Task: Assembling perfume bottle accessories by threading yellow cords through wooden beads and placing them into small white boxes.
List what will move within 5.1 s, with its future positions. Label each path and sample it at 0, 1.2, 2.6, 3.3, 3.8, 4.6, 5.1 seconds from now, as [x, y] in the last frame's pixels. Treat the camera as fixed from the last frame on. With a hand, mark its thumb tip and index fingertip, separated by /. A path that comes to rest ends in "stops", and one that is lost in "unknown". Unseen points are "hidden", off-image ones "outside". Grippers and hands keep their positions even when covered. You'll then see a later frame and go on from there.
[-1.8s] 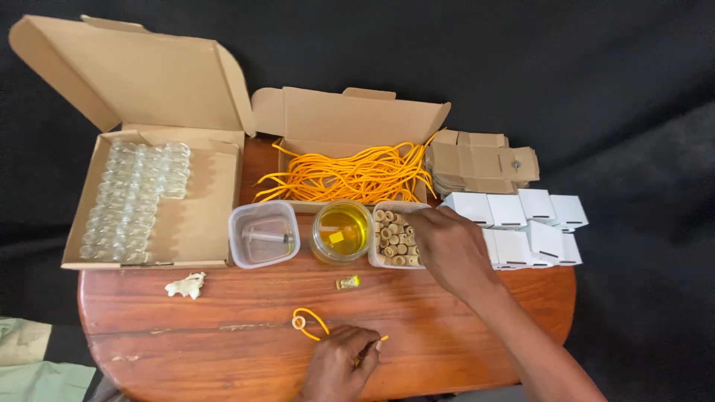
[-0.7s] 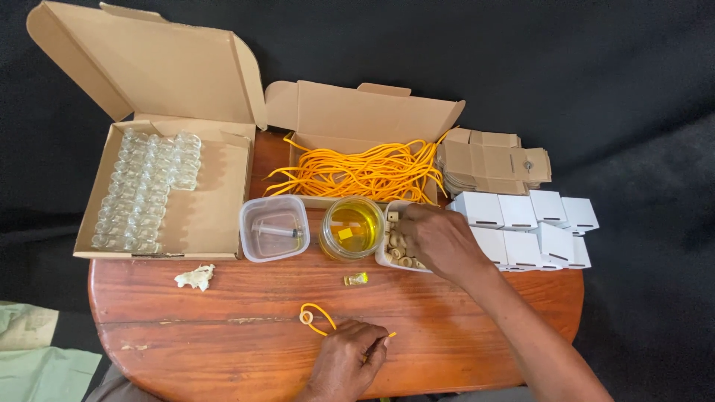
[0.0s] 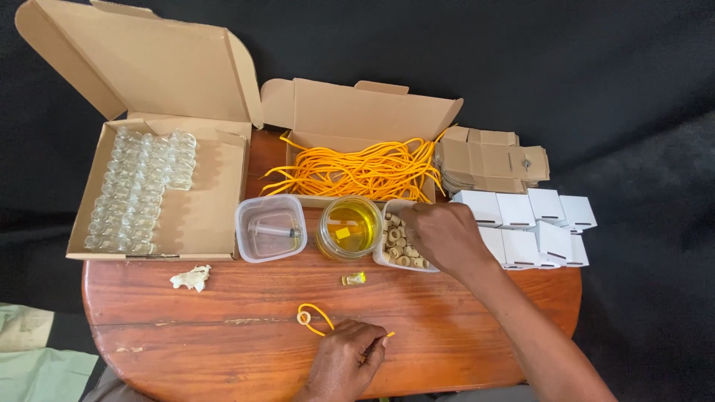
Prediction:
plastic tub of wooden caps: [404, 237] [411, 274] [414, 251] [409, 239] [409, 243] [403, 250] [403, 253]
right hand: [421, 221]/[415, 226] [431, 309]/[431, 297] [392, 266]/[404, 266] [402, 233]/[401, 242] [394, 252]/[404, 242] [390, 243]/[408, 240] [390, 244]/[409, 243]

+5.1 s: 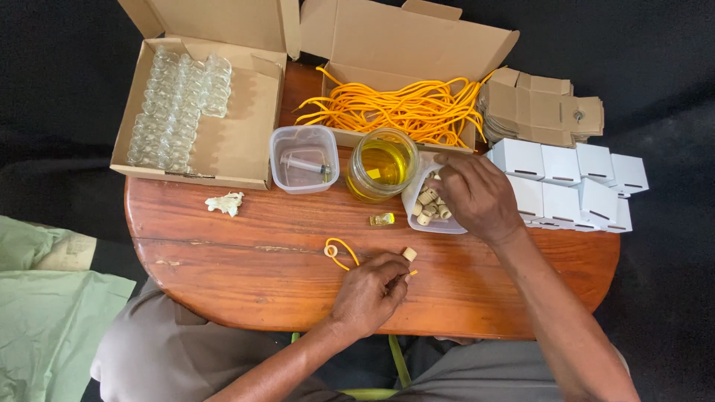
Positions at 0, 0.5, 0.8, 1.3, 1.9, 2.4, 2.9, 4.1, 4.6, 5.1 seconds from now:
yellow cord: [351, 252] [352, 252] [349, 253] [349, 251] [351, 252] [353, 252] [354, 256] [354, 258] [371, 270] [376, 268]
wooden bottle cap with cord holes: [331, 251] [331, 250] [331, 252] [331, 251] [331, 250] [331, 249] [332, 250] [332, 252] [347, 263] [352, 265]
plastic tub of wooden caps: [437, 194] [446, 179] stops
tiny pale wooden bead: [436, 174] [478, 140] [421, 248] hidden hidden [418, 259] [418, 264] [412, 282] [421, 294] [424, 304]
left hand: [406, 277]/[409, 274] [405, 276]/[409, 274] [401, 266]/[405, 267] [397, 265]/[401, 267] [406, 271]/[413, 273] [407, 275]/[415, 272] [408, 276]/[416, 273] [404, 277]/[412, 276] [423, 294]/[426, 280] [429, 307]/[429, 299]
right hand: [426, 181]/[446, 181] [482, 141]/[476, 135] [423, 252]/[416, 246] [411, 264]/[403, 258] [467, 193]/[462, 189] [420, 262]/[418, 252] [416, 266]/[415, 257] [416, 281]/[412, 281] [430, 292]/[425, 296] [431, 298]/[428, 301]

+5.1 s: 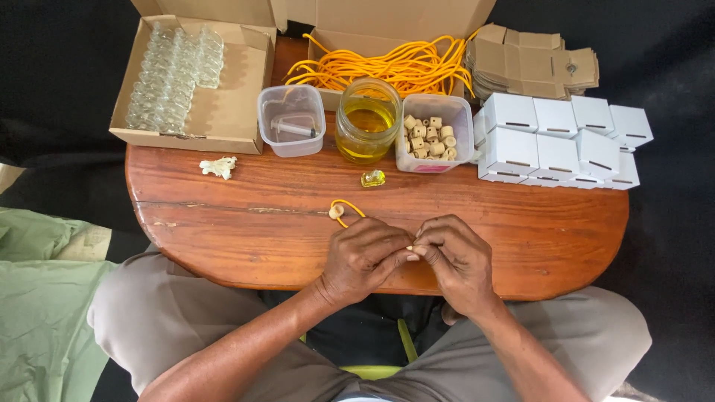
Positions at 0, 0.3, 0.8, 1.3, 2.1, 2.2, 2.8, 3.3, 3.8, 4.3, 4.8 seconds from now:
yellow cord: [361, 214] [435, 239] [478, 243] [417, 235] [424, 253] [423, 255] [427, 248] [424, 247] [422, 238] [422, 242] [423, 246]
wooden bottle cap with cord holes: [336, 211] [360, 212] [379, 226] [396, 238] [399, 245] [397, 245] [401, 236] [397, 237] [399, 233] [403, 237] hidden
tiny pale wooden bead: [410, 248] [410, 247] [411, 246] [405, 236] [410, 243] [407, 244] [413, 240] [409, 238] [407, 231] [411, 241] hidden
left hand: [416, 250]/[415, 242] [414, 241]/[410, 237] [415, 248]/[412, 247] [405, 243]/[406, 225] [397, 236]/[402, 230] [396, 235]/[401, 230] [403, 236]/[408, 228] [402, 238]/[398, 226] [397, 230]/[401, 221] [403, 230]/[406, 223] [404, 234]/[404, 235]
right hand: [417, 241]/[414, 245] [472, 224]/[466, 227] [567, 206]/[566, 216] [416, 243]/[408, 224] [404, 247]/[408, 241] [405, 248]/[409, 243] [407, 243]/[408, 236] [403, 243]/[404, 231] [410, 234]/[405, 222] [414, 237]/[405, 231] [409, 242]/[406, 243]

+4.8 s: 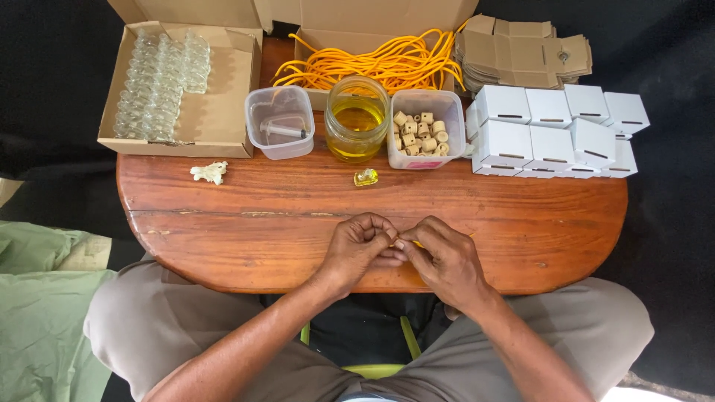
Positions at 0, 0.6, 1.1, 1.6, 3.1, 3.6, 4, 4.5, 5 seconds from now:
yellow cord: [417, 243] [412, 240] [427, 244] [443, 202] [418, 227] [421, 227] [419, 227] stops
wooden bottle cap with cord holes: hidden hidden [402, 236] [418, 195] [405, 227] stops
tiny pale wooden bead: hidden hidden [411, 233] [427, 191] hidden hidden hidden hidden hidden
small glass bottle of yellow perfume: [365, 178] [365, 178] [365, 178] [365, 179] [392, 231] stops
left hand: [398, 232]/[397, 233] [395, 229]/[390, 215] [362, 200]/[352, 183] [373, 187]/[362, 173] [400, 238]/[401, 218] stops
right hand: [401, 240]/[398, 241] [390, 248]/[387, 226] [400, 240]/[403, 229] [421, 199]/[412, 188] [406, 232]/[408, 226] [404, 235]/[419, 228] [405, 235]/[414, 227] [404, 235]/[401, 219] [404, 235]/[414, 234]

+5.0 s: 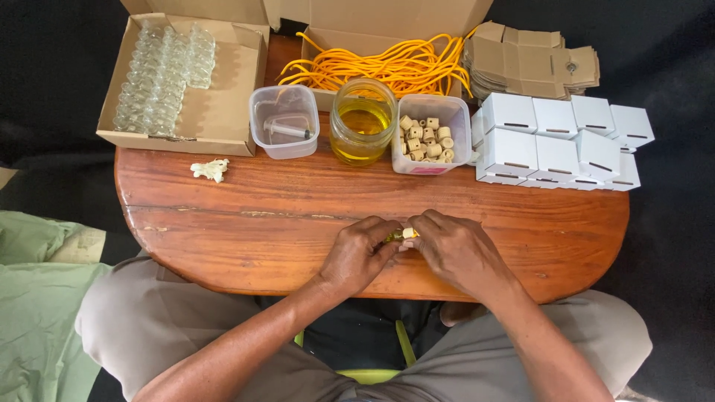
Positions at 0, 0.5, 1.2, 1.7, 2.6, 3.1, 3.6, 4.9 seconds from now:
yellow cord: [418, 234] [424, 218] [432, 195] [437, 209] [432, 212] [411, 193] [404, 197] [432, 214]
wooden bottle cap with cord holes: [409, 233] [403, 237] [379, 185] [377, 188] [375, 174] stops
small glass bottle of yellow perfume: [394, 237] [389, 238] [364, 189] [369, 191] [370, 180] stops
left hand: [401, 241]/[404, 224] [399, 246]/[400, 231] [375, 197]/[371, 182] [374, 199]/[373, 182] [372, 188]/[364, 170] [356, 196]/[347, 174] [368, 189]/[356, 169] [313, 203]/[328, 196]
right hand: [406, 241]/[417, 240] [400, 241]/[415, 240] [473, 203]/[471, 214] [492, 196]/[483, 212] [513, 187]/[507, 185] [440, 210]/[436, 210] [428, 222]/[430, 217] [379, 242]/[369, 239]

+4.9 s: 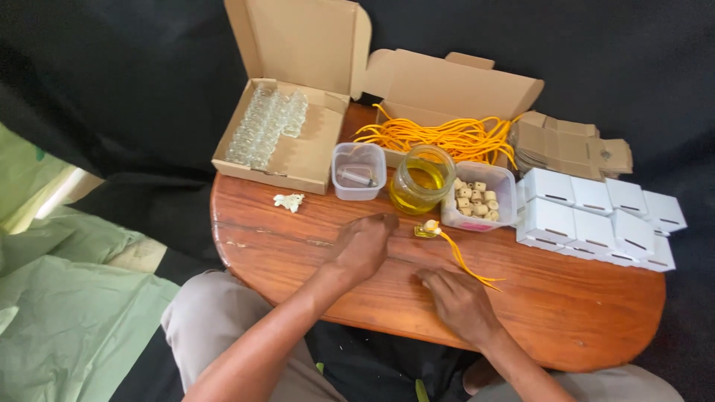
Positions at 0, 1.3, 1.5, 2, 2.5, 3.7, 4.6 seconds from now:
yellow cord: [460, 261] [460, 261] [471, 279] hidden hidden [534, 281] [534, 281]
wooden bottle cap with cord holes: [431, 227] [439, 228] [462, 233] [516, 245] [513, 234] [518, 230] [518, 230]
small glass bottle of yellow perfume: [423, 231] [431, 233] [453, 237] [507, 246] [504, 236] stops
left hand: [372, 240]/[386, 236] [421, 242]/[410, 265] [413, 237]/[404, 260] [416, 241]/[406, 260] [418, 245]/[410, 260] [426, 245]/[405, 261] [427, 246]/[407, 261]
right hand: [430, 282]/[419, 278] [441, 254]/[439, 237] [433, 242]/[429, 229] [519, 256]/[515, 239] [519, 243]/[511, 231] [519, 149]/[540, 126] [541, 139]/[538, 133]

